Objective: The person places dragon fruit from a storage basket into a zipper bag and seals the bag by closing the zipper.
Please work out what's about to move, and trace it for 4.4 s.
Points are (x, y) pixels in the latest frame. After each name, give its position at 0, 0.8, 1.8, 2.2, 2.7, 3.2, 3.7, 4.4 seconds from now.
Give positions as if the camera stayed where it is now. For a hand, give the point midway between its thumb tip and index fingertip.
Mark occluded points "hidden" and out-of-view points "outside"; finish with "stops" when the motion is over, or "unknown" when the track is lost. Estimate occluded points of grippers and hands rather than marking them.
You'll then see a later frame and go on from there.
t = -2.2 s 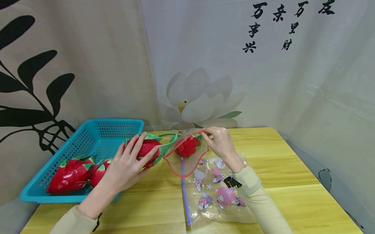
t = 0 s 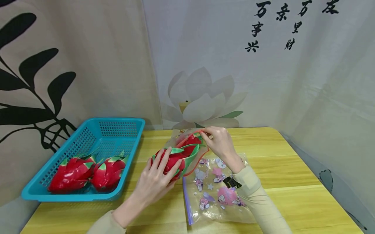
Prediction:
red dragon fruit with green tips: (173, 161) (175, 158) (177, 157) (179, 154) (181, 154) stops
left hand: (175, 170) (177, 166) (180, 165) (184, 162) (184, 159) (185, 160) (186, 159) (190, 159)

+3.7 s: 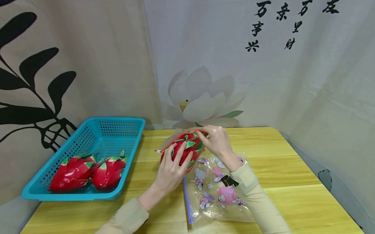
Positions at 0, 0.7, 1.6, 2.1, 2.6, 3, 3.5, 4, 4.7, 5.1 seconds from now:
red dragon fruit with green tips: (182, 152) (184, 152) (189, 158) (192, 164) (191, 163) (190, 161) (191, 161) (190, 161) (192, 152) (193, 151)
left hand: (186, 158) (190, 159) (189, 169) (187, 175) (188, 173) (184, 172) (186, 168) (188, 168) (194, 160) (193, 161)

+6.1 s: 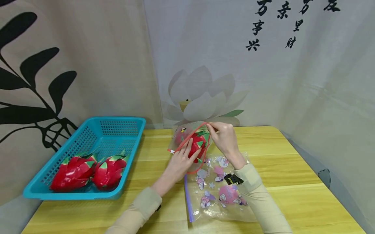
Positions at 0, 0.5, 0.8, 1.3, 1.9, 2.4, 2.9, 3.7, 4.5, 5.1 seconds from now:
red dragon fruit with green tips: (196, 147) (195, 151) (194, 153) (195, 154) stops
clear bag with red zipper: (190, 143) (191, 144) (191, 145) (191, 146) (195, 148) stops
left hand: (191, 156) (187, 162) (179, 156) (178, 154) (173, 149) (168, 152) (166, 154) (166, 157) (163, 157) (162, 156)
right hand: (203, 125) (203, 125) (203, 125) (203, 127) (209, 139) (215, 147) (215, 160) (209, 166) (213, 165) (218, 154)

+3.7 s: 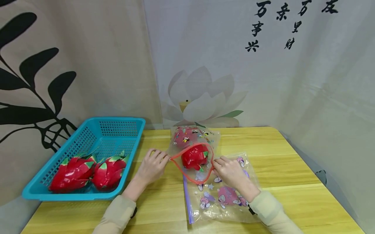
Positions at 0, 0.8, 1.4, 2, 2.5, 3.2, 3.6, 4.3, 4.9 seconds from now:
red dragon fruit with green tips: (195, 156) (194, 157) (195, 156) (195, 150) (197, 143) (202, 150) stops
clear bag with red zipper: (193, 151) (194, 151) (194, 148) (193, 144) (195, 140) (198, 145) (199, 147) stops
left hand: (165, 157) (163, 158) (162, 157) (158, 150) (159, 149) (169, 159) (169, 162) (171, 160) (172, 159)
right hand: (208, 167) (212, 166) (217, 155) (218, 152) (225, 146) (232, 153) (227, 157) (177, 160) (176, 158)

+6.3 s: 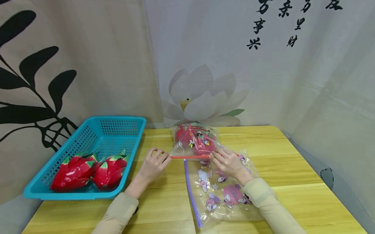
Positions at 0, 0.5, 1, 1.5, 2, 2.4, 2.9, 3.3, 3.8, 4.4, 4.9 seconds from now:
red dragon fruit with green tips: (203, 146) (204, 146) (205, 146) (204, 146) (204, 143) (204, 142) (211, 136) (223, 137) (251, 136) (279, 140) (284, 140)
clear bag with red zipper: (197, 142) (197, 142) (199, 142) (198, 143) (198, 142) (198, 142) (205, 140) (216, 139) (244, 137) (273, 139) (276, 140)
left hand: (165, 157) (164, 156) (164, 156) (165, 159) (140, 150) (133, 154) stops
right hand: (208, 155) (217, 155) (232, 152) (212, 154) (190, 154) (192, 151) (202, 140) (217, 139) (247, 135) (275, 141) (275, 146)

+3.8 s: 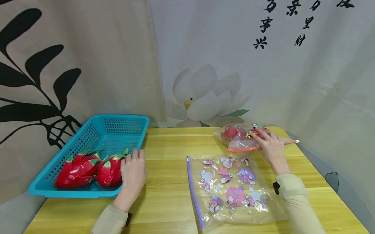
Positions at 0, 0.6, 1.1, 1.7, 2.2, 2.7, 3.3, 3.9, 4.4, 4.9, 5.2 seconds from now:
red dragon fruit with green tips: (256, 137) (285, 142) (290, 142) (293, 146) stops
clear bag with red zipper: (248, 138) (278, 140) (282, 142) (284, 145) stops
cartoon-printed bag with purple zipper: (228, 189) (228, 189) (228, 189) (228, 189) (226, 187) (219, 178) (192, 159) (193, 155) stops
right hand: (251, 137) (281, 142) (280, 148) (229, 161) (186, 188) (183, 192) (188, 187) (192, 183) (196, 182) (196, 181) (197, 176)

